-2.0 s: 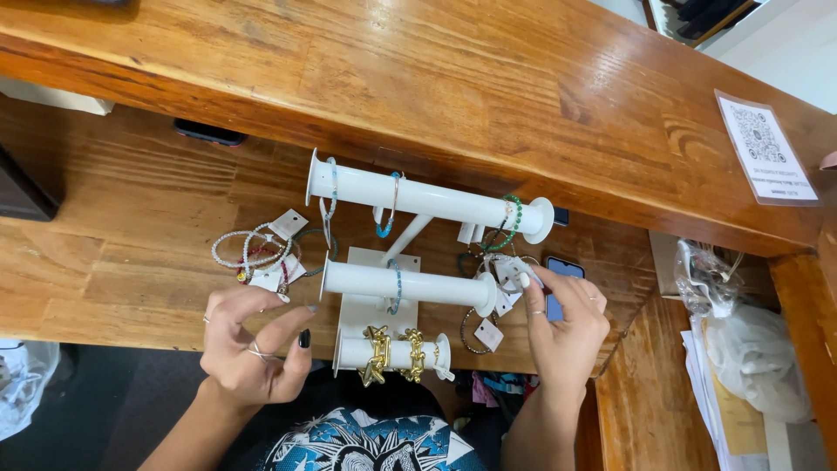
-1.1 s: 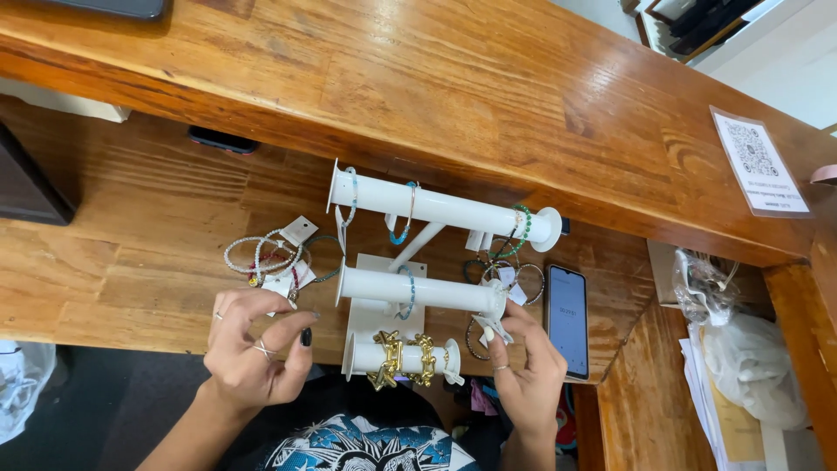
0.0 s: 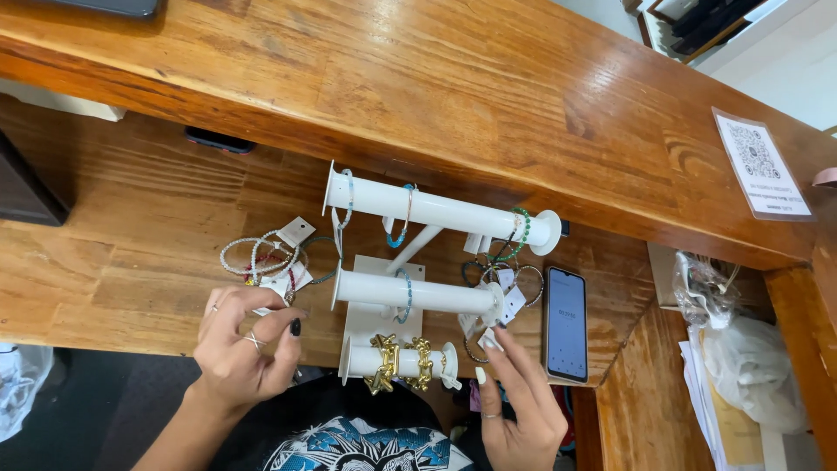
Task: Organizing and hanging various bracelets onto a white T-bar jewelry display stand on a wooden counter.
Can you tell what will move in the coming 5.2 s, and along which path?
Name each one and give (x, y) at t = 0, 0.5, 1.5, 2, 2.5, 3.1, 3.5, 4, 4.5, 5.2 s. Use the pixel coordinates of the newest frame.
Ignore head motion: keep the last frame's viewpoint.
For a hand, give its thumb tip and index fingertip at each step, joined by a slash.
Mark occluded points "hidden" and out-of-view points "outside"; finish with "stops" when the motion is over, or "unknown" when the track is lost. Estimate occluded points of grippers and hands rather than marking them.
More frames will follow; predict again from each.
white pearl bracelet: (252, 255) (252, 255) (264, 252) (272, 202) (343, 202) (349, 182) (354, 192) (347, 200) (374, 199) (370, 206)
light blue and white bead bracelet: (347, 203) (347, 203) (347, 203) (347, 203) (372, 206) (401, 211) (408, 216) (412, 216) (426, 209) (414, 212)
left hand: (287, 324)/(299, 313) (274, 284)/(283, 273) (270, 253)/(270, 257) (281, 182)/(279, 189) (344, 176)/(343, 178) (353, 173)/(373, 166) (358, 188)/(390, 172) (348, 223)/(370, 187) (371, 219)/(370, 156) (298, 202)/(272, 159)
right hand: (486, 372)/(490, 344) (493, 321)/(528, 259) (463, 340)/(493, 271) (561, 367)/(588, 318) (396, 233)/(374, 211) (407, 221)/(400, 198) (417, 227)/(407, 203) (415, 238)/(414, 198) (434, 217)/(430, 189) (440, 252)/(421, 191)

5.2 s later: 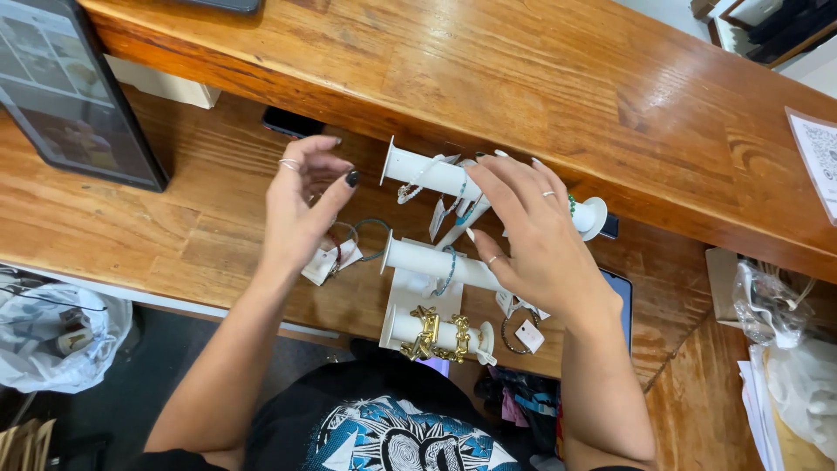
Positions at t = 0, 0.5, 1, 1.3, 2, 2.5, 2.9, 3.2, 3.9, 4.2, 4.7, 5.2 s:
pale translucent bead bracelet: hidden (318, 210) (313, 207) (309, 190) (390, 260) (406, 259) stops
silver crystal bracelet: hidden hidden hidden hidden hidden hidden hidden hidden (545, 278) (537, 276) (512, 285) (504, 286)
left hand: (353, 179)/(334, 140) (326, 228)/(322, 222) (321, 218)/(321, 211) (285, 182)/(286, 182) (391, 281)/(391, 279) (397, 285)/(391, 276) (382, 286)/(382, 289) (381, 279)/(380, 285) (519, 338)/(523, 286) (522, 327)/(516, 295) (498, 290)/(492, 288) (495, 312)/(480, 288)
right hand: (481, 233)/(466, 170) (592, 288)/(588, 266) (595, 277)/(597, 267) (573, 281)/(573, 271) (541, 330)/(537, 313) (558, 275)/(556, 268) (536, 257)/(535, 254) (561, 252)/(561, 262) (572, 305)/(571, 304) (557, 303)/(557, 304) (521, 305)/(525, 306) (614, 286)/(617, 290)

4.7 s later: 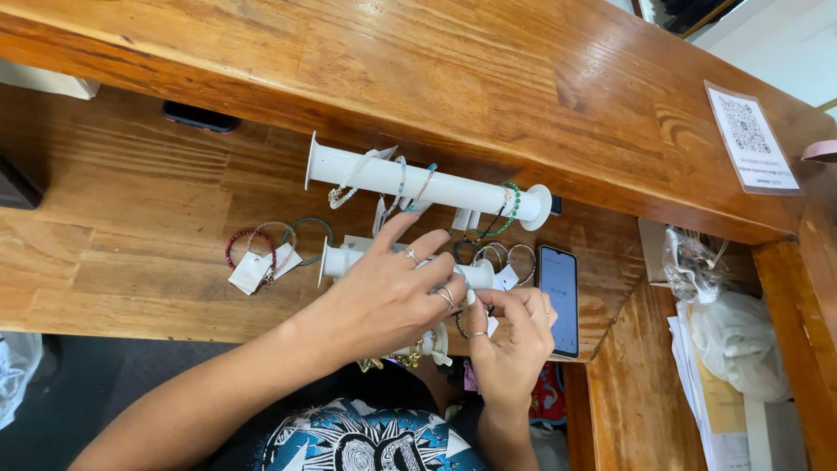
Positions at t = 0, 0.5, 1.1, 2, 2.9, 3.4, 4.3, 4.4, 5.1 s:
multicolor bead bracelet: (490, 256) (490, 256) (492, 256) (555, 206) (526, 219) stops
red bead bracelet: (250, 251) (250, 251) (250, 251) (250, 251) (250, 251) (251, 254) (315, 164) (323, 176) (326, 185)
left hand: (448, 289)/(442, 288) (445, 318)/(428, 296) (281, 304)/(285, 292) (295, 308)/(297, 295) (251, 286)/(244, 255) (259, 280)/(249, 261) (319, 187)/(323, 181) (317, 208)/(325, 201) (316, 230)/(316, 216)
right hand: (473, 299)/(476, 300) (561, 271)/(564, 275) (481, 283)/(481, 286) (584, 216)/(583, 218) (504, 248)/(507, 252) (504, 275)/(508, 280) (498, 304)/(503, 305) (494, 303)/(500, 306) (518, 268)/(518, 265)

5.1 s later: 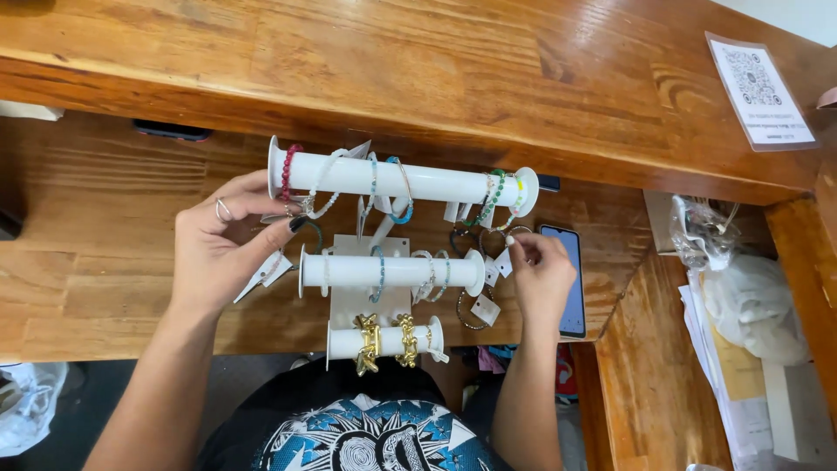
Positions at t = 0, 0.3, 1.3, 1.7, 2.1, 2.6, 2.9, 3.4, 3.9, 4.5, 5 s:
red bead bracelet: (289, 178) (308, 174) (302, 174) stops
lilac bead bracelet: (493, 243) (494, 241) (469, 262) (461, 268) (448, 270) stops
light pink bead bracelet: (257, 242) (257, 242) (257, 242) (257, 242) (257, 242) (249, 230) (244, 222) (258, 267) (323, 260) (347, 269) (347, 269)
left hand: (294, 225)/(291, 210) (309, 224)/(303, 201) (248, 266)/(249, 242) (240, 269)/(240, 247) (251, 279)/(236, 246) (290, 239)/(269, 237) (253, 221)/(248, 227) (260, 283)/(256, 281) (326, 287)/(322, 286) (335, 293)/(303, 254) (280, 332)/(284, 309)
right hand: (515, 245)/(514, 242) (481, 249)/(484, 251) (492, 275)/(492, 277) (465, 290)/(469, 294) (465, 291)/(475, 287) (488, 294)/(492, 301) (492, 294)/(494, 300) (355, 296)/(351, 273) (367, 282)/(366, 263) (507, 252)/(507, 243) (457, 244)/(459, 246)

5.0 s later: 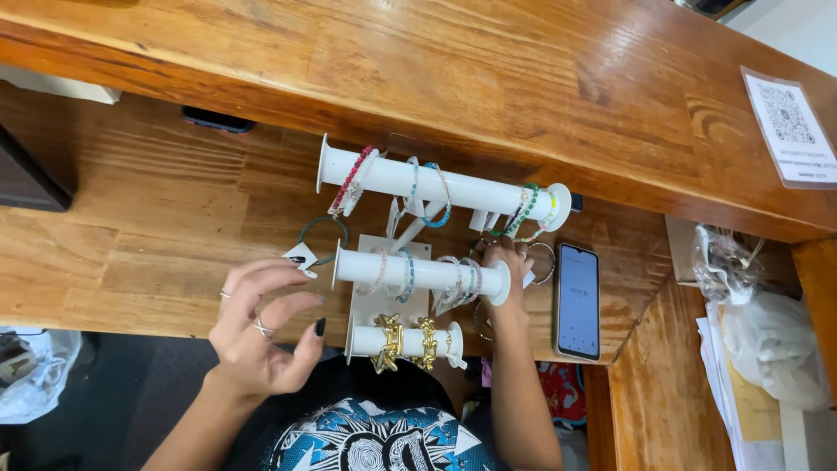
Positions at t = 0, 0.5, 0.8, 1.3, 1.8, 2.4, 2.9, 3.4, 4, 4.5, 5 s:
dark teal bead bracelet: (487, 250) (508, 260) (508, 282) (488, 282) stops
turquoise bead bracelet: (323, 239) (323, 239) (323, 239) (323, 239) (323, 237) (307, 236) (343, 272) (354, 266) stops
dark metallic bead bracelet: (484, 319) (484, 319) (484, 319) (484, 319) (484, 319) (484, 319) (484, 319) (484, 319) (488, 315) (497, 314) (575, 248)
left hand: (313, 324)/(316, 303) (279, 296)/(288, 287) (291, 267)/(290, 253) (308, 291)/(286, 242) (339, 266)/(324, 247) (281, 238)/(286, 236) (318, 293)/(319, 283) (336, 295)/(335, 289) (286, 317)/(272, 282) (364, 354)/(353, 339) (387, 328)/(376, 319)
right hand: (475, 257)/(476, 259) (530, 265)/(527, 264) (519, 286)/(519, 278) (496, 302)/(499, 299) (504, 318)/(514, 313) (516, 328)/(522, 325) (520, 338)/(524, 335) (548, 324)/(552, 324) (492, 312)/(495, 309) (492, 315)/(491, 318) (590, 252)/(593, 251)

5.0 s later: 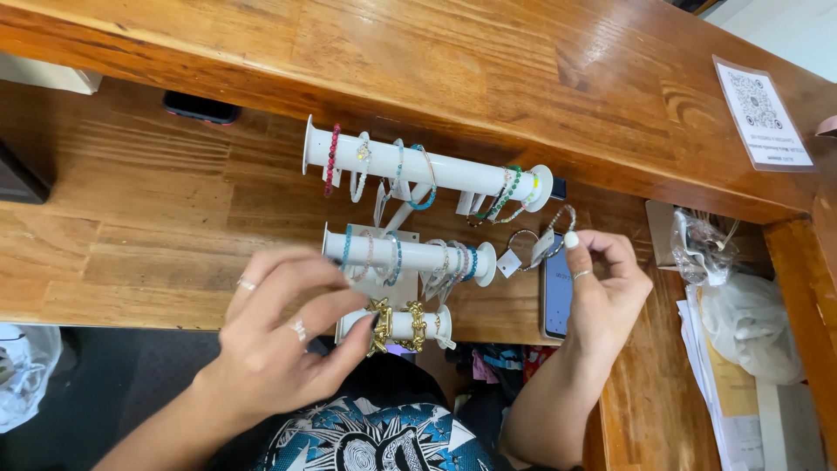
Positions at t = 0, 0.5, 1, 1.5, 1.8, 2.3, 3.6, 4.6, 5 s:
turquoise bead bracelet: (345, 250) (345, 250) (345, 250) (345, 250) (345, 250) (345, 250) (345, 250) (329, 255) (324, 256)
dark metallic bead bracelet: (556, 234) (552, 182) (527, 188) (529, 205) (517, 193) stops
silver and brown bead bracelet: (523, 250) (523, 250) (523, 250) (523, 250) (523, 250) (520, 239) (542, 206) (521, 194) (521, 194)
left hand: (372, 311)/(361, 302) (517, 192)/(529, 182) (486, 204)/(487, 157) (518, 184)/(523, 176) (486, 184)/(515, 166) (472, 458)/(455, 390) (334, 266)/(299, 205) (333, 238)/(347, 206) (349, 277)/(343, 215)
right hand: (570, 237)/(573, 236) (557, 187)/(562, 184) (541, 192)/(542, 195) (544, 195)/(549, 203) (553, 205)/(559, 205) (510, 225)/(527, 238) (564, 217)/(562, 213) (519, 258)/(523, 265) (522, 277)/(523, 285)

